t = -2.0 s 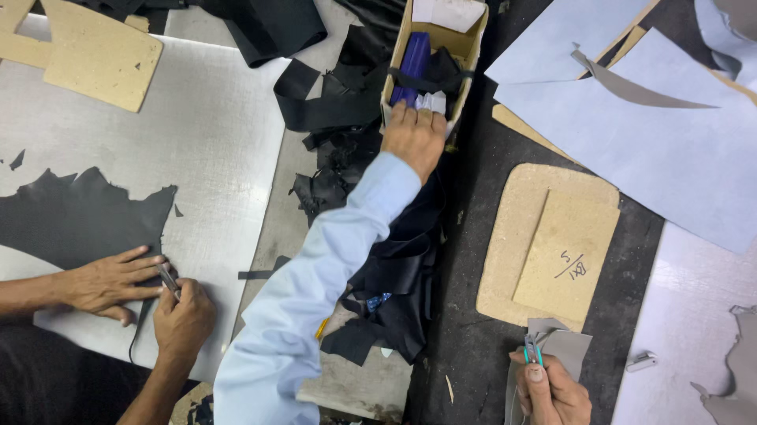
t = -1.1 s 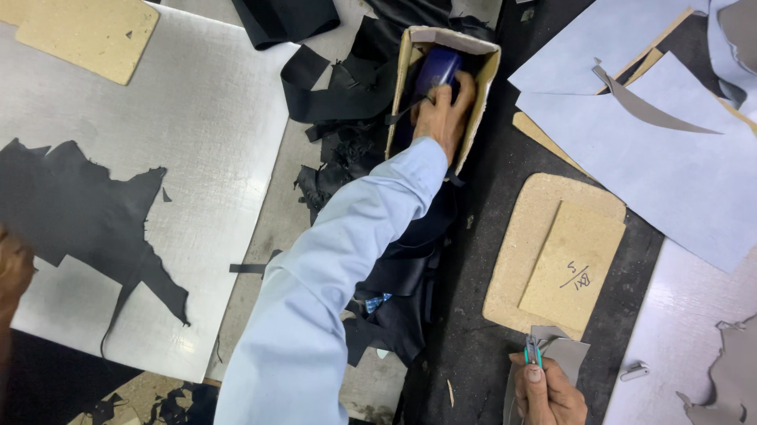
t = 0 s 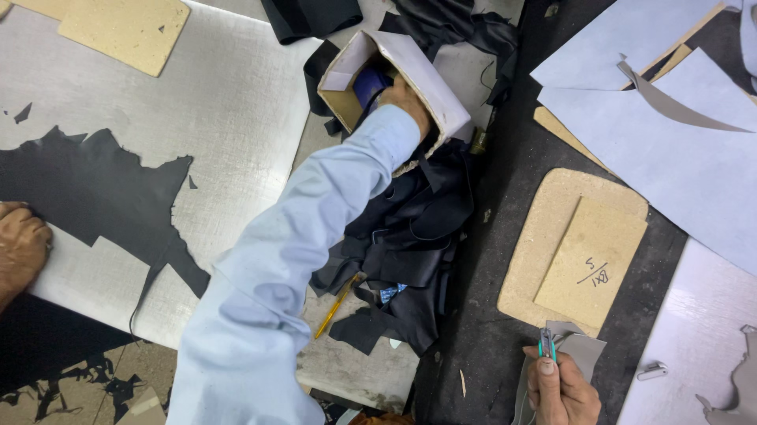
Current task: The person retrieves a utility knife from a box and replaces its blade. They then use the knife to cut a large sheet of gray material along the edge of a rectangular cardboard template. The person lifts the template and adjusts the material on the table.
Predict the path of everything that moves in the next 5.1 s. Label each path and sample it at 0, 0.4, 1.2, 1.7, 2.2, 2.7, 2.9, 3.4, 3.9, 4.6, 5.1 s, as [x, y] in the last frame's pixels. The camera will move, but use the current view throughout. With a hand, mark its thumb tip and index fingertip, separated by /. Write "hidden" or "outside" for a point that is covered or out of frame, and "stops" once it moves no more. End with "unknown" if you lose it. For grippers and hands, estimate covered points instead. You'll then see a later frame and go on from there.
open cardboard box: [396, 94] [389, 98] [412, 116] [430, 105] [452, 95] [456, 91] [440, 99] [425, 128] [445, 111] [453, 80] [440, 111]
teal utility knife: [546, 347] [553, 346] [467, 145] [485, 139] [493, 132] [492, 134] [484, 136] [481, 142] [489, 130] [523, 124] [507, 132]
bundle of purple case, dark leather and white paper: [373, 87] [369, 92] [411, 136] [392, 128] [402, 133] [429, 129] [434, 126] [428, 90] [432, 130] [432, 130] hidden
large bunch of black leather scraps: [414, 210] [414, 210] [414, 210] [414, 210] [414, 210] [414, 210] [414, 210] [414, 210] [414, 210] [414, 210] [379, 189]
left hand: [410, 122]/[421, 103] [419, 128]/[412, 99] [451, 187]/[453, 153] [380, 163]/[366, 132] [365, 146]/[367, 106] [427, 178]/[420, 116] [435, 166]/[437, 108] [441, 119]/[441, 77] [415, 126]/[360, 82] [421, 38]/[401, 53] [420, 249]/[407, 173]
right hand: [544, 358]/[530, 354] [552, 358]/[537, 354] [443, 161]/[484, 123] [475, 145]/[485, 131] [479, 141]/[496, 121] [476, 141]/[495, 121] [471, 145]/[487, 125] [462, 156]/[477, 138] [474, 141]/[491, 124] [497, 125]/[509, 114] [480, 134]/[491, 122]

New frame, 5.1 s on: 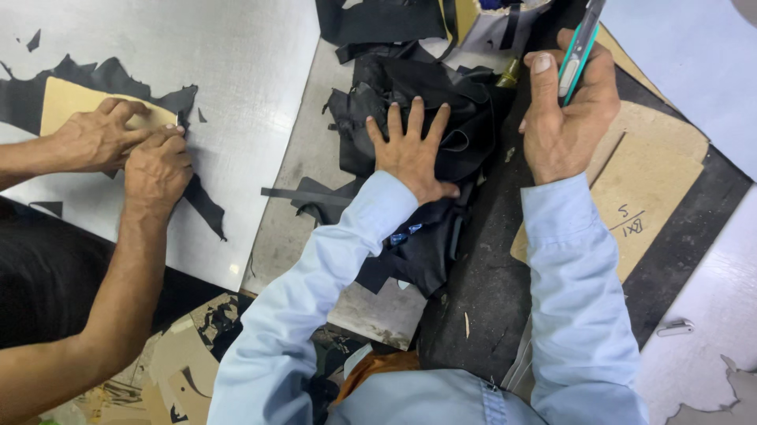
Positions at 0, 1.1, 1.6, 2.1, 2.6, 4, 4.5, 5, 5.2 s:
teal utility knife: [580, 50] [570, 68] [549, 88] hidden hidden [604, 41] [593, 43] [589, 48] [591, 53]
large bunch of black leather scraps: [414, 118] [398, 93] [383, 115] [383, 115] [383, 115] [410, 55] [389, 59] [390, 73] [384, 73]
small bunch of black leather scraps: [408, 250] [408, 250] [391, 216] [384, 202] [376, 202] [408, 238] stops
left hand: [452, 190]/[446, 103] [362, 57]/[351, 39] [447, 259]/[423, 217] [399, 240]/[369, 203] [369, 210]/[350, 177] [457, 146]/[485, 106] [394, 169]/[396, 128] [466, 138]/[464, 117] [483, 138]/[514, 101]
right hand: [544, 52]/[560, 37] [541, 56]/[547, 44] [514, 57]/[522, 76] [534, 69]/[530, 89] [541, 71]/[527, 97] [571, 44]/[590, 20] [560, 41]/[577, 20] [559, 47]/[573, 31] [563, 44]/[576, 30]

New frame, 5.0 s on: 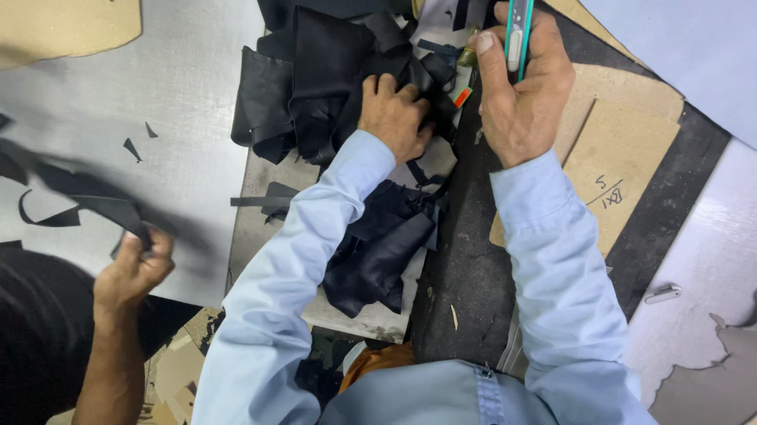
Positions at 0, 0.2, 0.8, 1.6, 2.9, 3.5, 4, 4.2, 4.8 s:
teal utility knife: [518, 35] [521, 41] [529, 35] [525, 32] outside outside outside outside outside
large bunch of black leather scraps: [331, 83] [321, 87] [321, 83] [352, 96] [394, 164] stops
green blade case with orange label: [461, 97] [464, 97] [471, 96] [353, 107] outside outside outside outside outside
left hand: [426, 133]/[421, 112] [442, 132]/[466, 89] [455, 119]/[443, 94] [364, 109]/[332, 76] outside outside outside outside/[517, 418] [601, 410]/[595, 398]
right hand: [487, 39]/[500, 19] [490, 35]/[502, 18] [499, 35]/[513, 10] [494, 33]/[507, 18] outside outside outside outside/[563, 420] outside/[596, 405]

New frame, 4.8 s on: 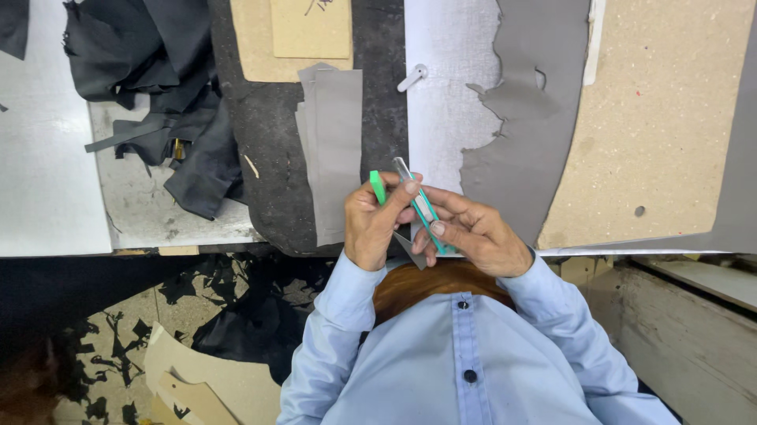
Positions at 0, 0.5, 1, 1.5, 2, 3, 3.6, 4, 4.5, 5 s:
teal utility knife: [420, 205] [409, 176] [394, 170] [384, 177] [430, 173] [415, 200] [415, 199] [415, 191] [359, 159] [384, 231]
green blade case with orange label: [378, 188] [372, 156] [353, 157] [357, 166] [380, 200] [375, 173] [380, 176] [382, 168] [301, 140] [389, 187]
left hand: [410, 183]/[416, 181] [400, 154]/[403, 160] [384, 154]/[385, 154] [383, 173]/[386, 170] [387, 204]/[396, 190] [392, 171]/[406, 172] [404, 178]/[414, 173] [407, 168]/[416, 168] [317, 123]/[329, 124] [424, 199]/[425, 199]
right hand: [439, 225]/[417, 186] [451, 217]/[429, 191] [428, 200]/[411, 183] [409, 212]/[401, 204] [445, 193]/[433, 183] [428, 204]/[412, 206] [425, 201]/[411, 218] [427, 203]/[407, 212] [439, 211]/[419, 200] [436, 207]/[417, 202]

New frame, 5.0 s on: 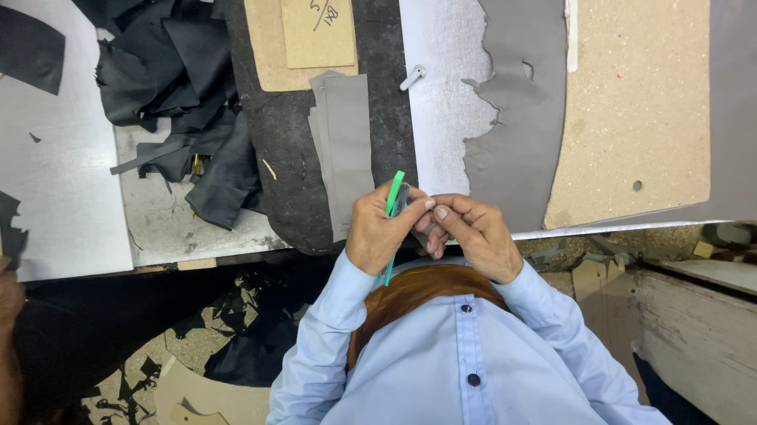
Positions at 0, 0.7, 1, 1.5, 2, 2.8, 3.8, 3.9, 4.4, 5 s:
teal utility knife: [393, 236] [352, 244] [283, 175] outside [420, 81] [534, 121] [485, 121] [496, 123] stops
green blade case with orange label: [394, 194] [384, 183] [338, 120] outside [385, 37] [451, 134] [466, 161] [475, 164] [485, 185] [393, 169]
small green cap: hidden hidden hidden hidden hidden [463, 159] [488, 180] [501, 184] [503, 204] [580, 168]
short metal blade piece: [429, 202] [424, 215] [361, 165] hidden hidden hidden hidden hidden hidden hidden
left hand: [429, 203]/[429, 202] [415, 206]/[412, 208] [352, 153]/[342, 151] outside [410, 28]/[409, 46] [442, 124]/[465, 122] [460, 159]/[468, 154] [472, 166]/[479, 160] [464, 167]/[485, 165] [385, 172]/[395, 161]
right hand: [440, 210]/[422, 207] [467, 209]/[455, 199] [471, 202]/[465, 188] [474, 198]/[473, 185] [486, 179]/[474, 168] [511, 180]/[502, 181] [490, 190]/[491, 176] [489, 190]/[483, 178] [513, 216]/[515, 223] [569, 169]/[569, 167]

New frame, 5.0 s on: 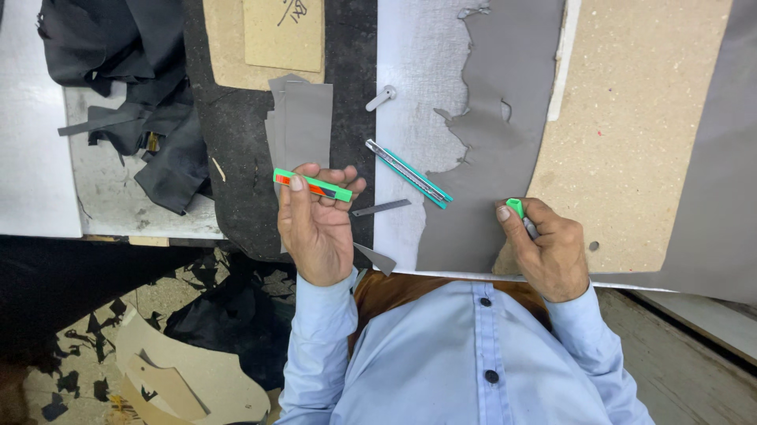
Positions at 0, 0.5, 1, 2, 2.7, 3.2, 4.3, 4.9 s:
green blade case with orange label: [312, 185] [364, 225] [340, 220] [365, 221] [373, 219] [334, 224] [355, 229] [369, 235]
small green cap: [515, 209] [510, 182] [516, 181] [471, 206] stops
long snap-off blade: [381, 208] [390, 208] [376, 203] [396, 206] [406, 202] [416, 195] [384, 209] [397, 210]
long snap-off blade: hidden hidden hidden hidden [402, 191] [360, 187] [359, 196] [359, 196]
left hand: [301, 188]/[317, 175] [372, 222]/[367, 201] [371, 227]/[369, 221] [387, 217]/[394, 218] [397, 213]/[401, 213] [362, 212]/[364, 213] [388, 219]/[391, 218] [401, 226]/[401, 227]
right hand: [502, 210]/[505, 205] [503, 191]/[513, 165] [512, 188]/[523, 165] [467, 216]/[474, 181] [425, 242]/[429, 224] [425, 227]/[424, 225] [421, 241]/[415, 230] [413, 244]/[409, 240]

